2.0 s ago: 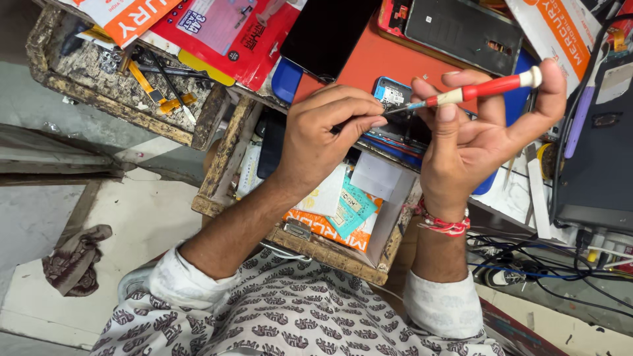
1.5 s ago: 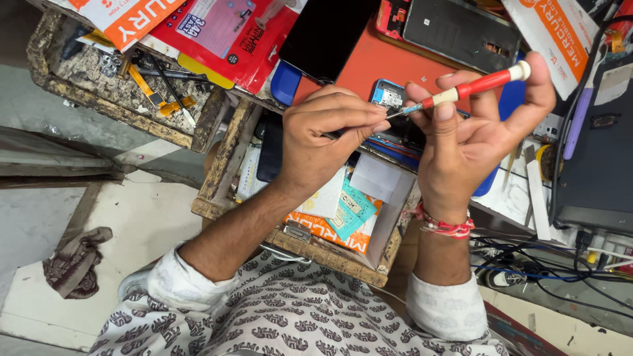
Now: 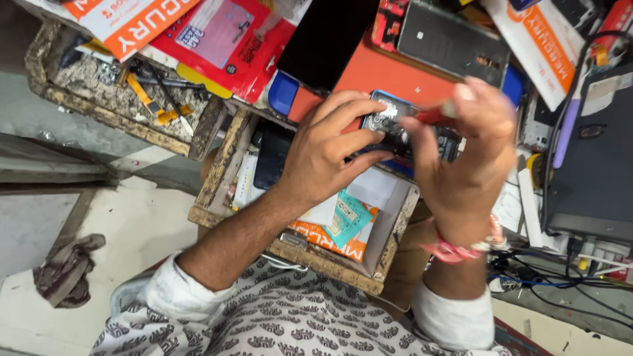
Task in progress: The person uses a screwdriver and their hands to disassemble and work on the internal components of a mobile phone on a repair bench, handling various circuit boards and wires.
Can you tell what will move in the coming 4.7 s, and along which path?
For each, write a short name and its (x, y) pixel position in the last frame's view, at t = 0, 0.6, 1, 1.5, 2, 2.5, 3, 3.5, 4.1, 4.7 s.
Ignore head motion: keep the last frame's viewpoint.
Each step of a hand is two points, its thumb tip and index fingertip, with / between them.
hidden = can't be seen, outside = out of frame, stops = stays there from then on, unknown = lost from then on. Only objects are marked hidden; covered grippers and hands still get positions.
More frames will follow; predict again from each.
red and white precision screwdriver: (431, 116) (426, 111) (423, 109) (440, 109) (435, 110) (458, 105) (455, 106) (458, 107) (467, 102) (467, 98)
left hand: (384, 159)/(379, 136) (377, 150)/(378, 134) (378, 150)/(379, 136) (381, 138)/(379, 120) (376, 133)/(375, 124) (371, 127)/(367, 126) (375, 127)/(365, 128) (376, 129)/(367, 128) (389, 145)/(377, 103) (402, 167)/(392, 89)
right hand: (411, 117)/(463, 92) (407, 115)/(464, 80) (406, 113)/(459, 78) (416, 118)/(495, 87) (410, 121)/(484, 90) (440, 108)/(531, 87) (437, 111)/(517, 91) (438, 109)/(522, 89) (449, 112)/(546, 93) (447, 110)/(532, 87)

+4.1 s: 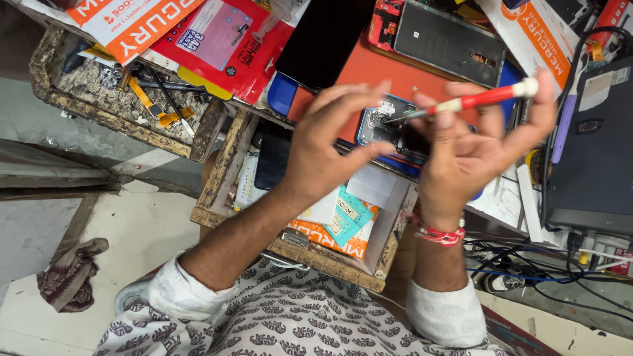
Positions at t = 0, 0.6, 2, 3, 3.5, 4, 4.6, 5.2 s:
red and white precision screwdriver: (463, 103) (464, 99) (451, 102) (438, 102) (435, 104) (443, 114) (456, 113) (459, 115)
left hand: (387, 146)/(375, 104) (400, 167)/(389, 91) (397, 170)/(395, 118) (388, 148)/(390, 112) (387, 147)/(390, 114) (386, 143)/(387, 127) (374, 131)/(367, 131) (384, 138)/(386, 127)
right hand: (446, 112)/(541, 93) (444, 111)/(527, 87) (425, 104)/(484, 72) (416, 109)/(476, 79) (419, 111)/(469, 82) (409, 113)/(496, 96) (424, 112)/(514, 100) (433, 113)/(521, 103)

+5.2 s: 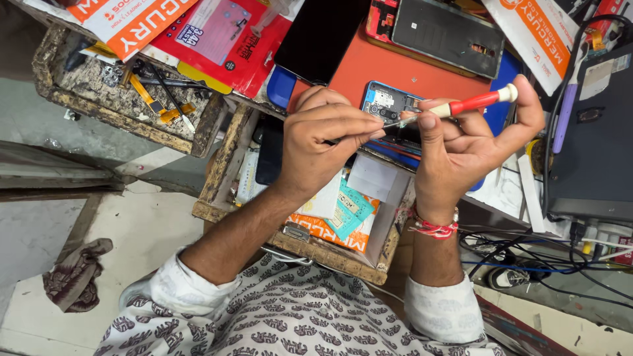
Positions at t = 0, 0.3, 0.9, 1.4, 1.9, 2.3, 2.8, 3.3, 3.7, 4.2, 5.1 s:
red and white precision screwdriver: (453, 109) (454, 109) (458, 114) (471, 74) (472, 73) (465, 83) (467, 90) (443, 114) (478, 81) (464, 76) (462, 75)
left hand: (378, 133)/(380, 122) (381, 135)/(381, 124) (386, 140)/(381, 117) (398, 155)/(385, 82) (398, 152)/(388, 85) (395, 132)/(398, 109) (395, 126)/(391, 120) (390, 122)/(383, 116) (406, 144)/(396, 97) (403, 152)/(396, 103) (399, 155)/(394, 105)
right hand: (427, 107)/(515, 95) (429, 108)/(512, 93) (433, 105)/(532, 97) (455, 75)/(568, 33) (454, 74)/(562, 35) (441, 96)/(540, 56) (442, 101)/(542, 70) (423, 117)/(500, 103) (463, 91)/(556, 69) (446, 84)/(522, 58) (440, 72)/(510, 42)

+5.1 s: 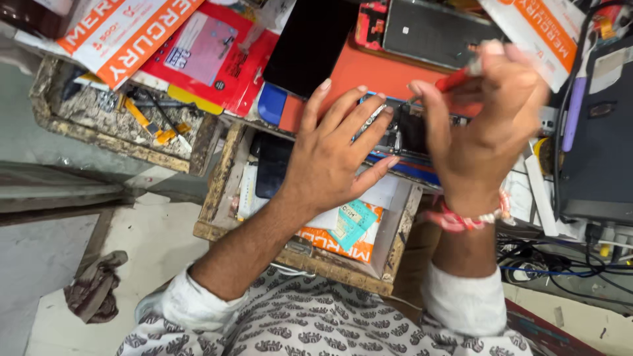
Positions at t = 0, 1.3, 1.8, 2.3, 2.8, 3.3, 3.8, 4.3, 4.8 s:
red and white precision screwdriver: (448, 82) (429, 83) (442, 108) (433, 117) (433, 116) (451, 111) (453, 114) (461, 93) (416, 67)
left hand: (392, 162)/(384, 113) (394, 161)/(371, 82) (381, 141)/(379, 130) (381, 141)/(374, 137) (379, 140)/(370, 141) (380, 144)/(378, 139) (380, 143)/(377, 136) (393, 155)/(354, 87) (385, 152)/(352, 86)
right hand: (427, 79)/(491, 50) (416, 90)/(457, 59) (421, 120)/(503, 85) (413, 127)/(488, 87) (413, 126)/(491, 84) (435, 116)/(516, 86) (434, 118)/(513, 97) (437, 98)/(527, 76) (403, 78)/(464, 40)

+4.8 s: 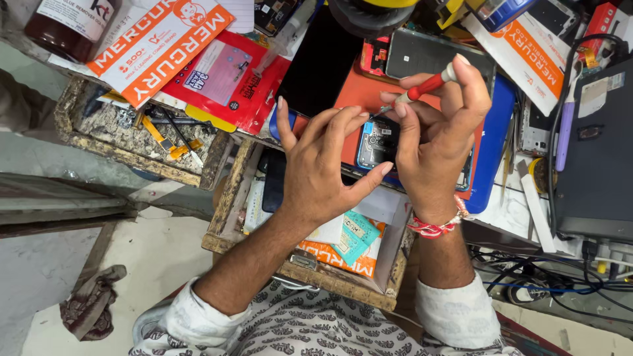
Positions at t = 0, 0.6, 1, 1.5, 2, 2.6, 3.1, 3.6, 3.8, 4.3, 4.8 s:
red and white precision screwdriver: (416, 91) (396, 94) (396, 94) (396, 98) (388, 99) (433, 105) (423, 131) (426, 134) (440, 133) (446, 134) (455, 123)
left hand: (388, 168)/(356, 107) (383, 164)/(357, 120) (381, 163)/(356, 123) (380, 163)/(356, 123) (372, 160)/(355, 126) (372, 151)/(365, 118) (375, 152)/(376, 142) (376, 157)/(376, 151) (378, 154)/(372, 153) (374, 155)/(373, 150) (382, 159)/(374, 128)
right hand: (404, 100)/(459, 68) (387, 107)/(424, 64) (386, 104)/(425, 65) (382, 102)/(425, 69) (371, 105)/(409, 65) (399, 109)/(480, 80) (395, 138)/(470, 117) (398, 143)/(472, 117) (412, 136)/(492, 119) (418, 140)/(501, 122) (431, 133)/(518, 113)

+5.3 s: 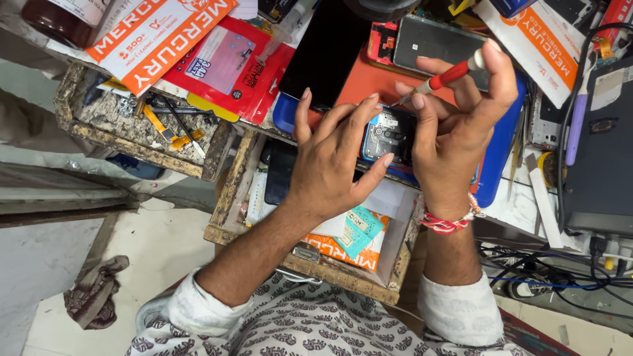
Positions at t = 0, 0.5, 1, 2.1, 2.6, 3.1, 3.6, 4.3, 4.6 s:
red and white precision screwdriver: (438, 81) (430, 83) (427, 81) (431, 82) (431, 83) (429, 89) (413, 85) (409, 83) (452, 94)
left hand: (389, 159)/(371, 95) (391, 162)/(375, 114) (396, 171)/(374, 126) (395, 170)/(374, 126) (396, 170)/(374, 127) (395, 171)/(376, 127) (394, 171)/(375, 124) (391, 172)/(375, 125) (392, 164)/(375, 115)
right hand: (421, 91)/(485, 60) (413, 91)/(475, 56) (411, 90)/(470, 55) (415, 91)/(478, 56) (415, 89)/(478, 55) (404, 88)/(463, 61) (410, 97)/(451, 59) (402, 93)/(437, 57) (433, 100)/(517, 66)

